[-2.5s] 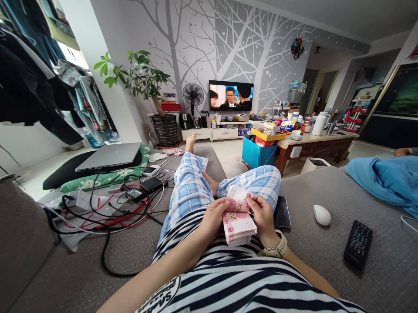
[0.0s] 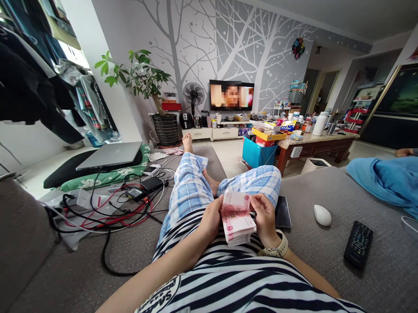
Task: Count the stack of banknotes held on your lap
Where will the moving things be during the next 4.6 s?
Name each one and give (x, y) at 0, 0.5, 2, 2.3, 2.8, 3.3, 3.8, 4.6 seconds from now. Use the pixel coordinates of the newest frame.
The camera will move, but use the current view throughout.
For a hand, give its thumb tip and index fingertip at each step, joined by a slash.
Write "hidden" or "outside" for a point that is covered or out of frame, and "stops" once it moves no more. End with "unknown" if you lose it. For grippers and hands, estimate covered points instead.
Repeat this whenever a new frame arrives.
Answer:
stack of banknotes: (238, 219) (233, 219) (240, 216) (245, 200) (241, 200) stops
left hand: (225, 195)/(234, 201) (219, 191)/(232, 198) (232, 197)/(236, 195) (231, 199)/(228, 186) (240, 209)/(242, 205) (240, 225)/(238, 192) (240, 225)/(239, 194) (242, 228)/(238, 194)
right hand: (252, 199)/(249, 203) (249, 210)/(244, 217) (233, 216)/(231, 211) (244, 199)/(241, 191) (243, 197)/(232, 188) (249, 184)/(235, 184) (246, 185)/(235, 184) (244, 187)/(233, 188)

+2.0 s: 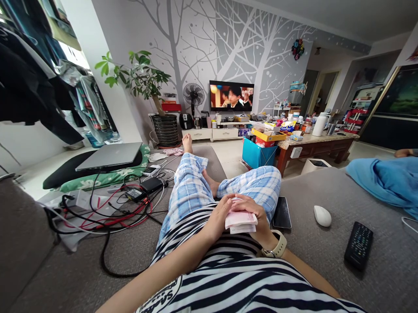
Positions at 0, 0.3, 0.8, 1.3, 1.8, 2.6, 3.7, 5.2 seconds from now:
stack of banknotes: (240, 217) (245, 201) (241, 201) (243, 197) (242, 199) (241, 200) (240, 203) (239, 203)
left hand: (232, 198)/(237, 196) (231, 199)/(228, 187) (240, 210)/(242, 206) (240, 226)/(238, 193) (240, 226)/(239, 195) (242, 229)/(238, 194) (234, 231)/(242, 194) (237, 229)/(243, 199)
right hand: (234, 217)/(231, 212) (245, 199)/(241, 192) (243, 197)/(232, 189) (249, 185)/(235, 184) (246, 186)/(235, 184) (244, 188)/(233, 188) (244, 187)/(227, 188) (239, 200)/(234, 196)

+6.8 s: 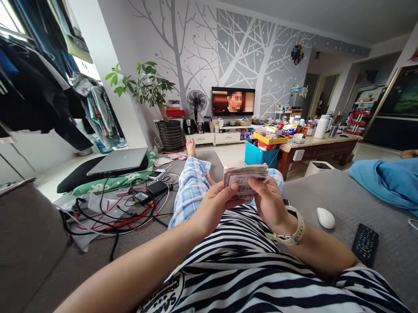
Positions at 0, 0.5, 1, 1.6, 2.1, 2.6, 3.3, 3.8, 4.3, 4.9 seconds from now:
stack of banknotes: (245, 181) (247, 213) (239, 214) (238, 210) (241, 204) (240, 206) (234, 197) (230, 200) stops
left hand: (237, 183)/(244, 181) (238, 212)/(249, 213) (236, 206)/(241, 206) (237, 205)/(243, 207) (238, 207)/(246, 213) (236, 210)/(242, 217) (232, 197)/(237, 198) (227, 199)/(232, 199) (228, 200)/(233, 199) (225, 199)/(233, 197)
right hand: (248, 179)/(238, 173) (247, 204)/(232, 196) (243, 194)/(239, 172) (240, 194)/(245, 176) (245, 191)/(238, 192) (247, 196)/(243, 196) (243, 194)/(249, 202) (240, 195)/(243, 203) (239, 196)/(243, 203) (240, 200)/(238, 202)

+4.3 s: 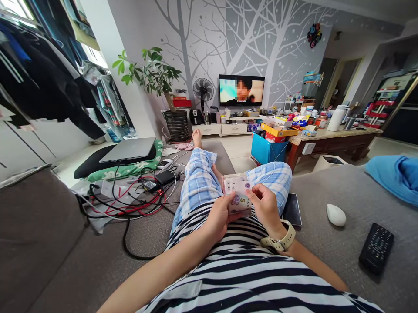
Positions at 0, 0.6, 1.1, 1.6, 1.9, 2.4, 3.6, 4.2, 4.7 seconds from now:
stack of banknotes: (237, 194) (236, 194) (239, 205) stops

